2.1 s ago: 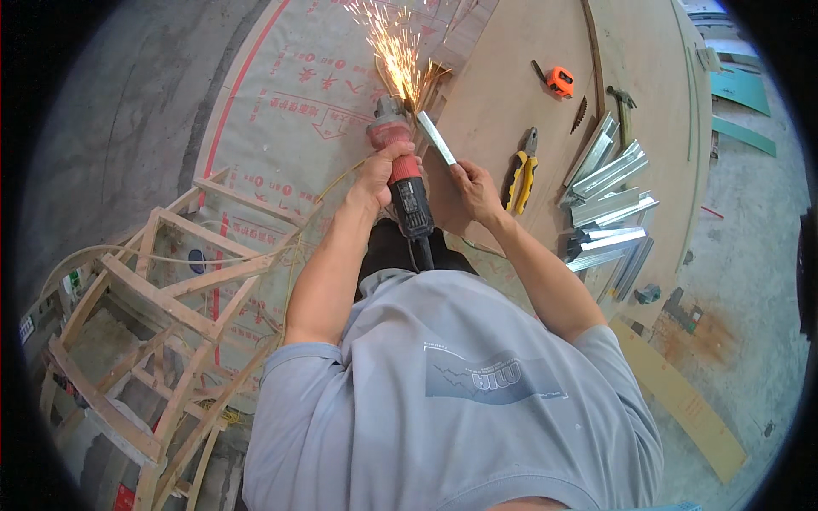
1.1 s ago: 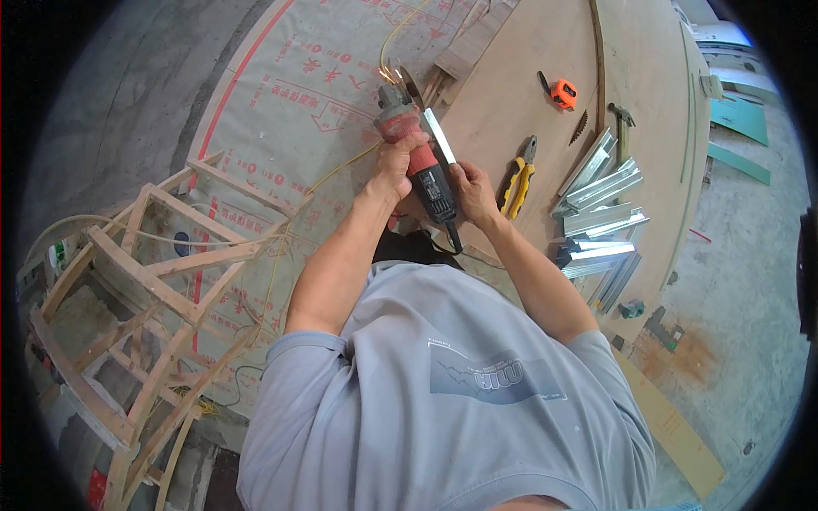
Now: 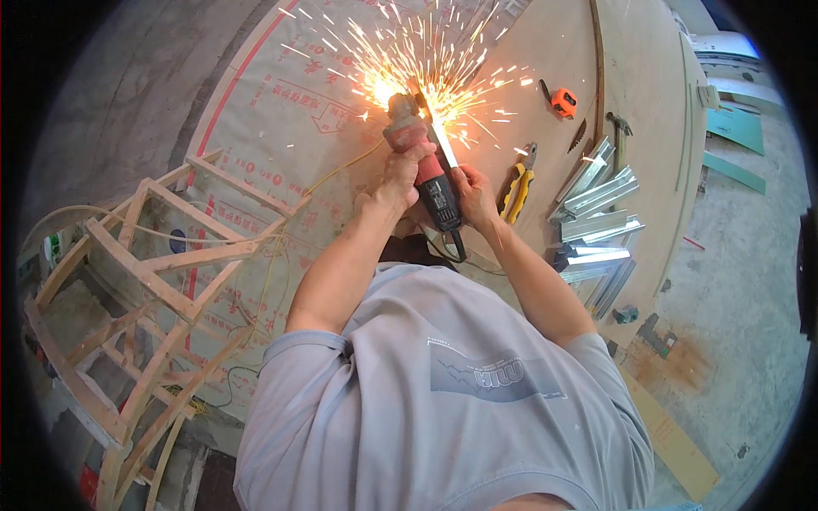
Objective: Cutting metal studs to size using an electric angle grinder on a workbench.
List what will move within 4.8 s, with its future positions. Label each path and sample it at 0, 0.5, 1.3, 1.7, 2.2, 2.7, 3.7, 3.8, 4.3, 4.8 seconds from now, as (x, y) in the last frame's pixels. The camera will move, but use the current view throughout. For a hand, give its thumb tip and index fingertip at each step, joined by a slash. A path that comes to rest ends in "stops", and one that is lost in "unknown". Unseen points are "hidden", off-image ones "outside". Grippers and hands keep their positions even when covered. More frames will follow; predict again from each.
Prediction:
red and black angle grinder: (426, 166) (419, 163) (406, 173) (406, 172) (407, 173) (410, 180) (393, 170) (398, 167) (410, 167) (407, 163)
short silver metal stud: (455, 167) (459, 158) (435, 177) (437, 178) (437, 180) (437, 180) (458, 163) (458, 165) stops
left hand: (432, 147)/(423, 135) (424, 141)/(423, 135) (414, 153)/(417, 147) (413, 153)/(416, 147) (413, 155)/(418, 150) (415, 161)/(418, 155) (393, 148)/(395, 147) (401, 145)/(402, 147) (419, 146)/(418, 150) (418, 141)/(415, 144)
right hand: (453, 170)/(446, 173) (463, 173)/(468, 149) (441, 200)/(442, 170) (442, 200)/(441, 172) (442, 199)/(441, 170) (443, 198)/(441, 168) (453, 164)/(454, 165) stops

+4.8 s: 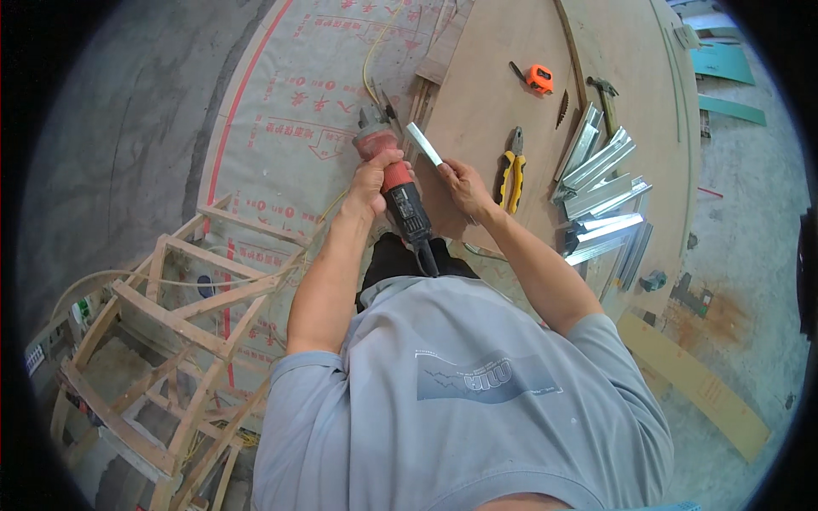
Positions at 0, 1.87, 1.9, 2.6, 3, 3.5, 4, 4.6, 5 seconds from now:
red and black angle grinder: (396, 176) (346, 196) (346, 196) (333, 205) (339, 207) (347, 210) (346, 213) (344, 220) (345, 226)
short silver metal stud: (442, 169) (446, 173) (446, 173) (441, 184) (444, 179) (442, 186) (442, 186) (439, 187) (448, 186)
left hand: (401, 153)/(400, 156) (362, 179)/(362, 181) (362, 180)/(361, 181) (344, 188)/(346, 191) (351, 188)/(352, 192) (360, 193)/(359, 196) (360, 196)/(360, 198) (359, 204)/(358, 204) (355, 210)/(355, 209)
right hand: (443, 165)/(440, 164) (443, 179)/(439, 175) (443, 178)/(439, 174) (441, 187)/(436, 167) (441, 184)/(433, 172) (437, 187)/(431, 179) (435, 188)/(430, 179) (433, 191)/(426, 179) (428, 190)/(425, 179)

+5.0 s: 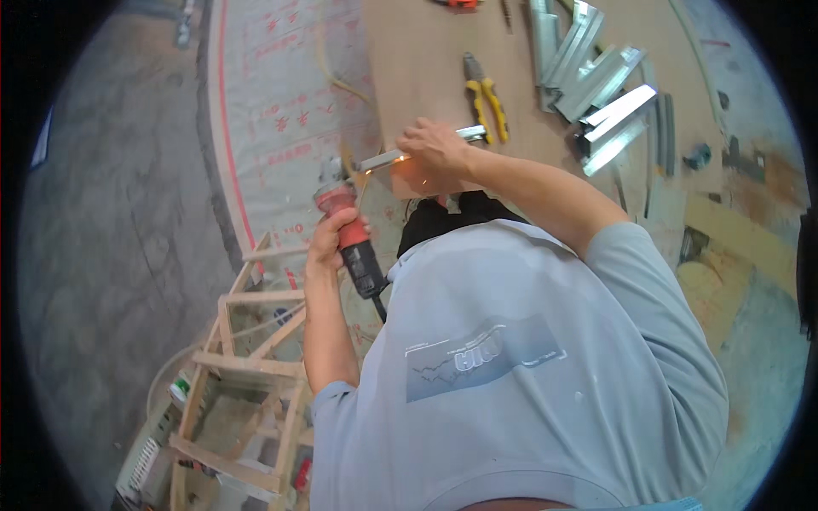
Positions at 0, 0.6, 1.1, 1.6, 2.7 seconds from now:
red and black angle grinder: (350, 230) (315, 230) (318, 230) (330, 218) (355, 202)
short silver metal stud: (422, 148) (661, 131) (685, 153) stops
short silver metal stud: (616, 146) (616, 146) (616, 146) (644, 174) (406, 165)
left hand: (351, 213)/(353, 210) (303, 217)/(318, 202) (303, 212)/(320, 196) (316, 198)/(336, 184) (342, 183)/(357, 179)
right hand: (413, 158)/(406, 149) (656, 119)/(668, 114) (651, 126)/(664, 130) (645, 165)/(650, 159) (407, 169)/(408, 156)

